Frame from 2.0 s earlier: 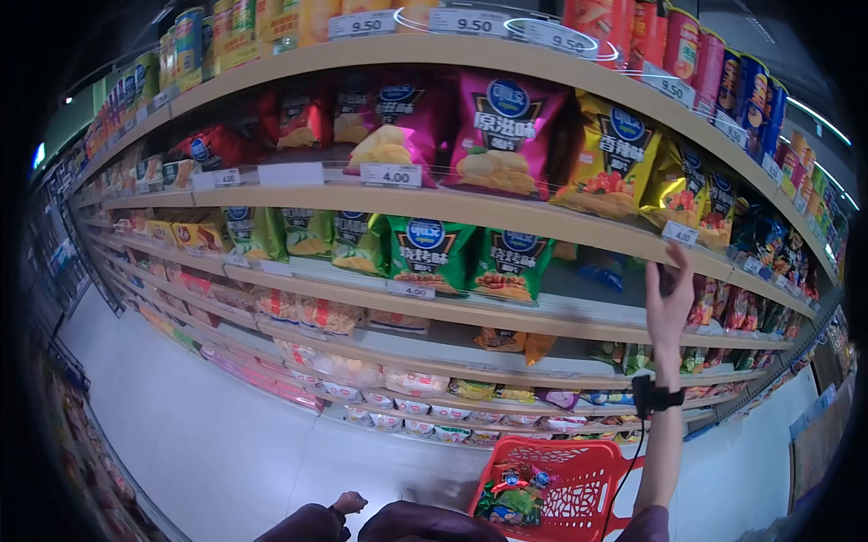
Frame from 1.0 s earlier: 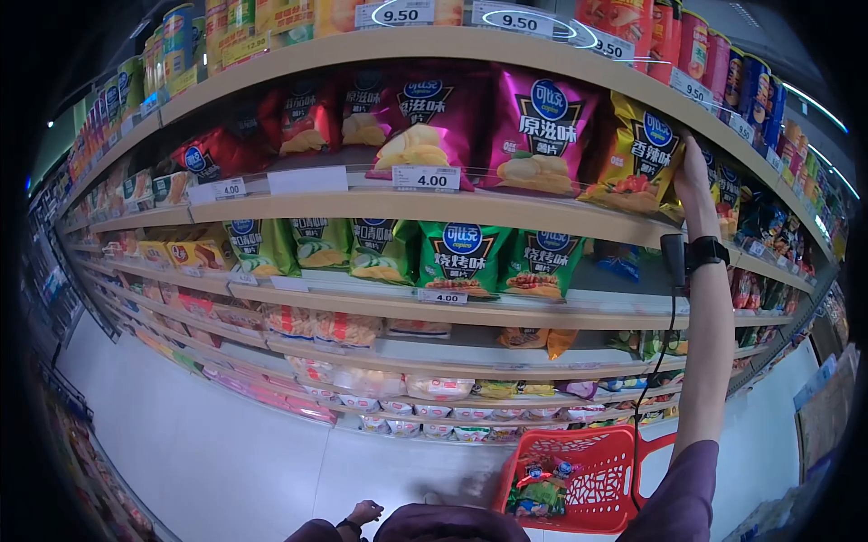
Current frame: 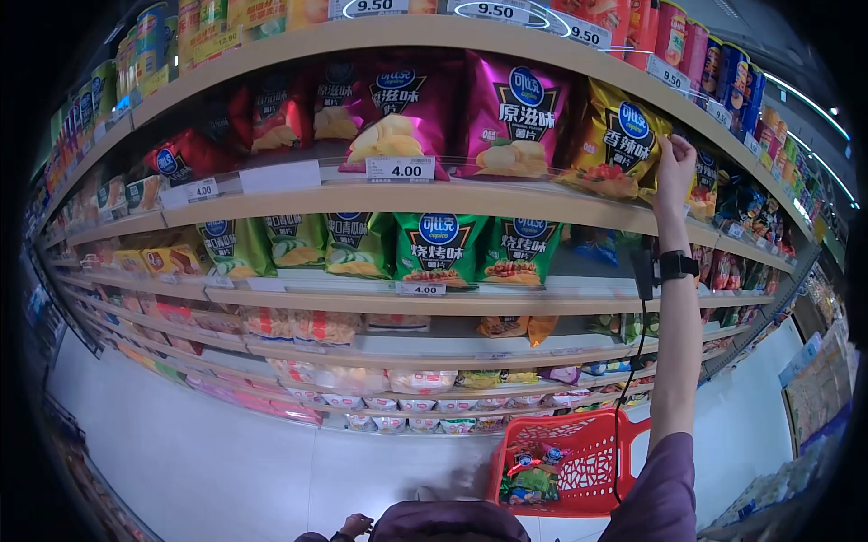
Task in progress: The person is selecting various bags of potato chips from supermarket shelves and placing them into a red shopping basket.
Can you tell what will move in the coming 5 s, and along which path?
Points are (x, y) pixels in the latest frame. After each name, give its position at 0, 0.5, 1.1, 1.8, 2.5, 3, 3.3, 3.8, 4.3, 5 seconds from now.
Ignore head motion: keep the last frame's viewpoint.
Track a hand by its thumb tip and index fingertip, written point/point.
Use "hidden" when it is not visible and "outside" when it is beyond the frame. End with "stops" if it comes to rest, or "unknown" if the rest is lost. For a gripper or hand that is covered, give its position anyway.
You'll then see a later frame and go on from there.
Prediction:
yellow Copico chip bag: (617, 142) (604, 144) (609, 145) (610, 149) (617, 147) (616, 146) (617, 146) (622, 142) (623, 215) (449, 408)
left hand: (375, 520)/(369, 522) (373, 513)/(367, 515) (375, 516)/(366, 517) (375, 513)/(367, 512) (376, 509)/(370, 510) (376, 504)/(371, 505) (368, 521)/(361, 522) (376, 500)/(371, 500) (450, 424)/(438, 387) (438, 405)/(440, 393)
right hand: (667, 134)/(667, 136) (596, 124)/(630, 92) (603, 125)/(622, 109) (610, 112)/(618, 106) (634, 115)/(641, 111) (671, 121)/(659, 122) (656, 120)/(642, 115) (679, 123)/(668, 114) (685, 166)/(671, 155) (464, 382)/(465, 371)

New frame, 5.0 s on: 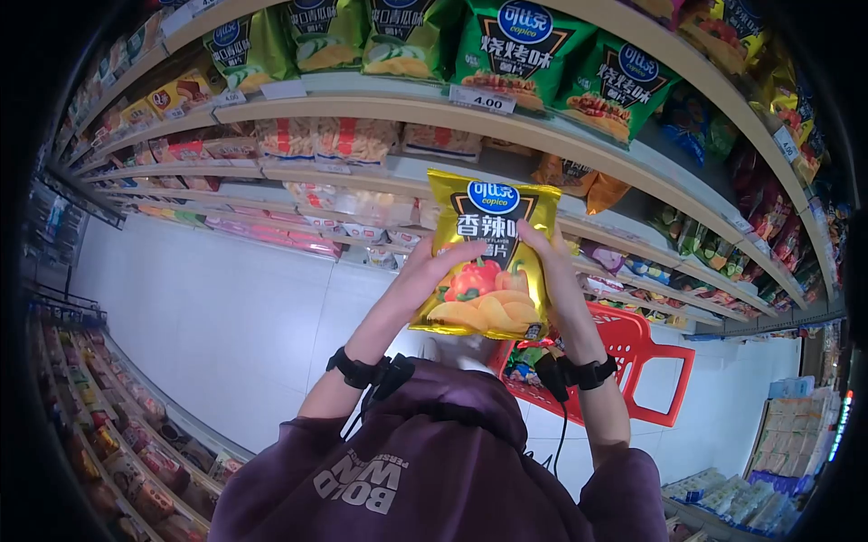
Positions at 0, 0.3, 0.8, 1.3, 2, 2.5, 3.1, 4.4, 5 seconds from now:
yellow Copico chip bag: (488, 257) (470, 278) (482, 254) (472, 261) (492, 254) (482, 247) (474, 276) (506, 269) (534, 300)
left hand: (480, 249)/(483, 235) (463, 262)/(466, 261) (469, 303)/(462, 254) (461, 274)/(457, 254) (471, 272)/(456, 231) (471, 288)/(453, 232) (466, 263)/(452, 244) (480, 271)/(464, 242) (535, 319)/(526, 284)
right hand: (520, 227)/(520, 214) (494, 264)/(498, 254) (495, 286)/(511, 240) (502, 260)/(518, 235) (522, 256)/(501, 246) (491, 289)/(509, 238) (506, 262)/(502, 246) (522, 278)/(514, 260) (541, 330)/(557, 284)

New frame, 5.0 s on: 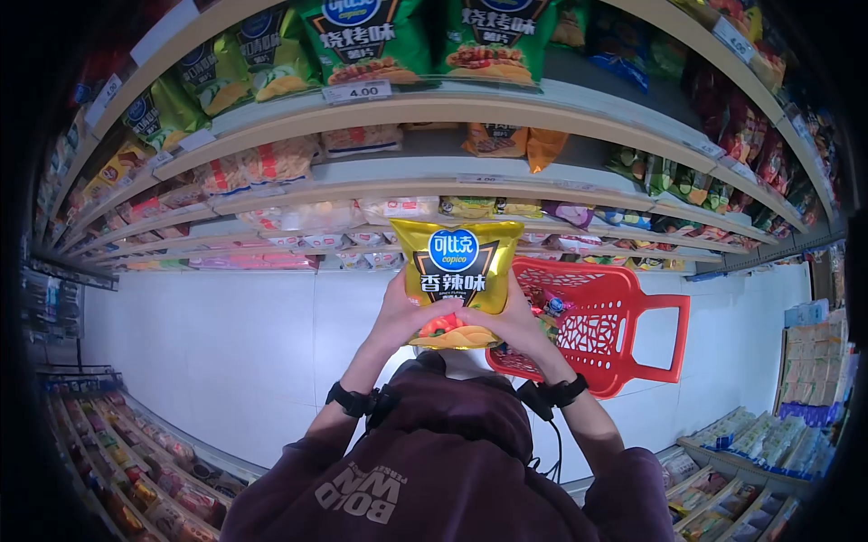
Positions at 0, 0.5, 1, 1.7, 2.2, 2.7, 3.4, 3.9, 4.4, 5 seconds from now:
yellow Copico chip bag: (454, 282) (589, 301) (642, 299) (635, 281) (647, 279) (623, 273) (650, 288) (634, 315) (598, 330) (611, 307)
left hand: (457, 303)/(446, 266) (593, 332)/(583, 299) (437, 460)/(429, 465) (673, 298)/(661, 284) (685, 305)/(673, 290) (662, 320)/(647, 282) (696, 366)/(683, 313) (686, 342)/(669, 314) (632, 334)/(622, 328) (657, 347)/(639, 312)
right hand: (464, 314)/(482, 259) (622, 334)/(629, 296) (665, 321)/(664, 302) (708, 290)/(686, 266) (707, 305)/(704, 261) (669, 355)/(700, 299) (710, 343)/(708, 296) (695, 325)/(676, 287) (649, 325)/(625, 307) (669, 343)/(681, 294)

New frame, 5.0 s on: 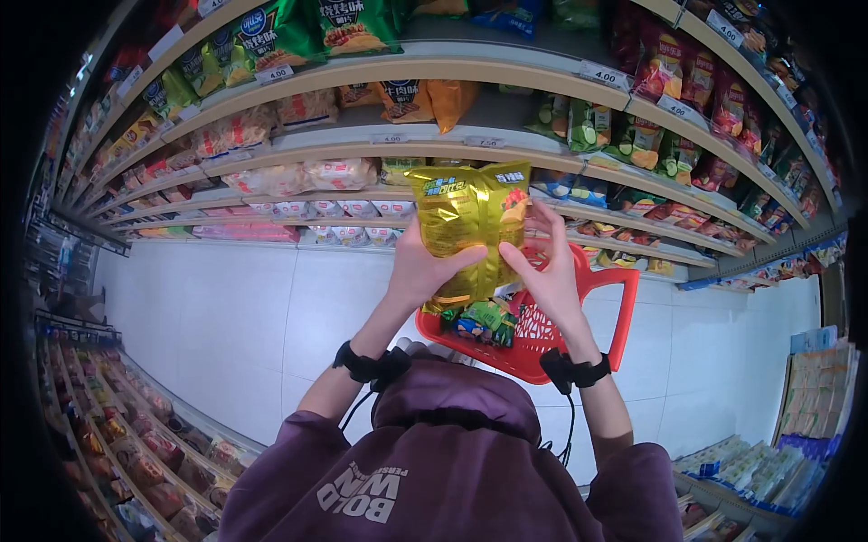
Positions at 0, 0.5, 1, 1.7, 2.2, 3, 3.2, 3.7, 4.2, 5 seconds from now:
yellow Copico chip bag: (471, 233) (505, 262) (493, 257) (530, 301) (498, 341) (483, 324) stops
red shopping basket: (509, 318) (509, 318) (509, 318) (509, 318) (509, 318) (511, 297) (507, 300) (500, 295) (496, 293) (523, 305)
left hand: (482, 253)/(459, 213) (496, 263)/(486, 233) (498, 285)/(478, 236) (402, 321)/(389, 312) (344, 430)/(337, 433) (387, 352)/(379, 352) (376, 360)/(369, 361) (353, 340)/(347, 343) (341, 354)/(336, 359) (458, 341)/(449, 335)
right hand: (505, 253)/(535, 204) (558, 245)/(523, 239) (512, 281)/(533, 227) (529, 296)/(536, 287) (512, 320)/(510, 325) (613, 307)/(635, 283) (612, 330)/(630, 320) (607, 343)/(620, 342) (604, 343)/(617, 342) (618, 337)/(628, 330)

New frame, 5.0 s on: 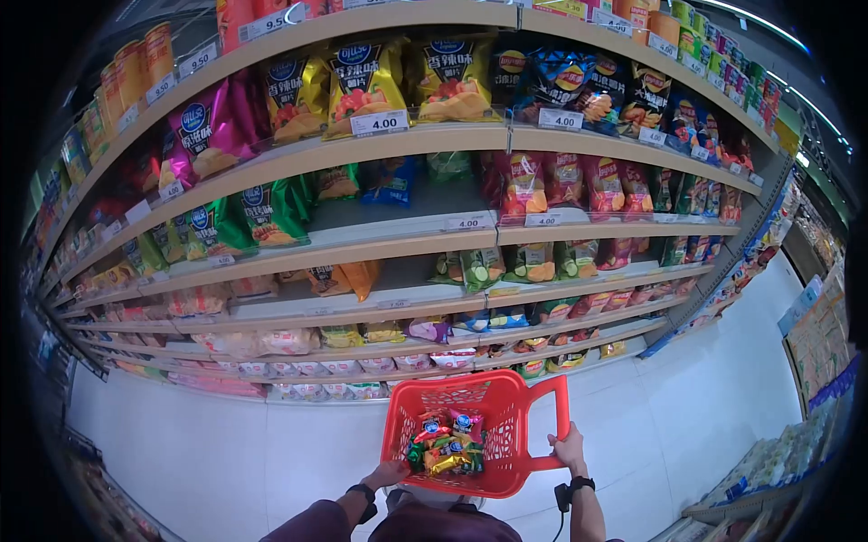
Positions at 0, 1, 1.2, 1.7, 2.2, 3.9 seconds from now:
red shopping basket: (458, 434) (539, 437) (544, 435) (543, 433) (546, 423) (544, 398)
left hand: (408, 473)/(401, 470) (391, 520)/(384, 522) (395, 508)/(388, 510) (381, 481)/(374, 490) (386, 425)/(380, 426) (386, 480)/(381, 490)
right hand: (551, 438)/(561, 428) (639, 415)/(654, 404) (641, 422)/(660, 401) (639, 427)/(664, 400) (639, 436)/(665, 419) (602, 403)/(622, 388)

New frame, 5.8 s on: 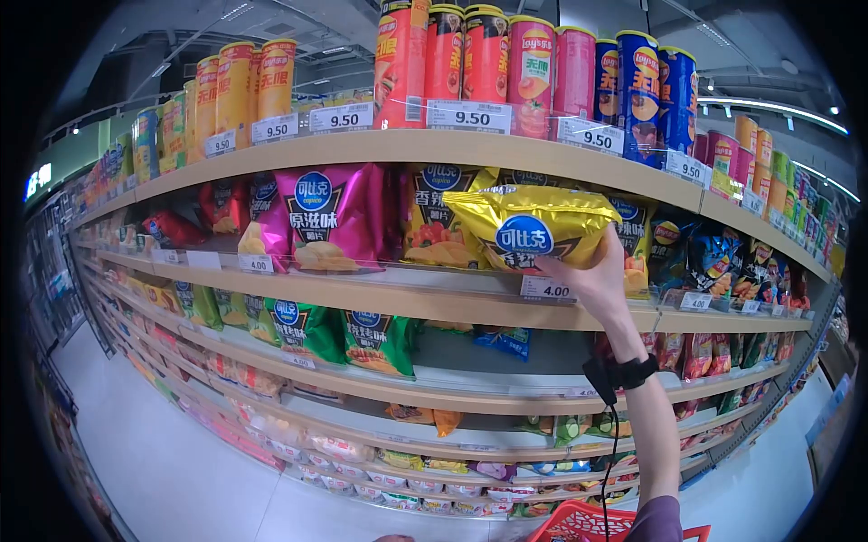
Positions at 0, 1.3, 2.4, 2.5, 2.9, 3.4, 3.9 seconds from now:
yellow Copico chip bag: (532, 230) (484, 386) (483, 405) (482, 406) (455, 410) (464, 402) (467, 432)
left hand: outside/(416, 536) (441, 440)/(432, 408) (439, 430)/(457, 417) (451, 438)/(459, 417) (471, 470)/(456, 435) (454, 440)/(447, 414) (453, 450)/(437, 413)
right hand: (544, 263)/(568, 217) (500, 436)/(526, 391) (526, 422)/(531, 399) (522, 426)/(535, 396) (500, 452)/(521, 403) (477, 446)/(499, 406) (508, 432)/(493, 417)

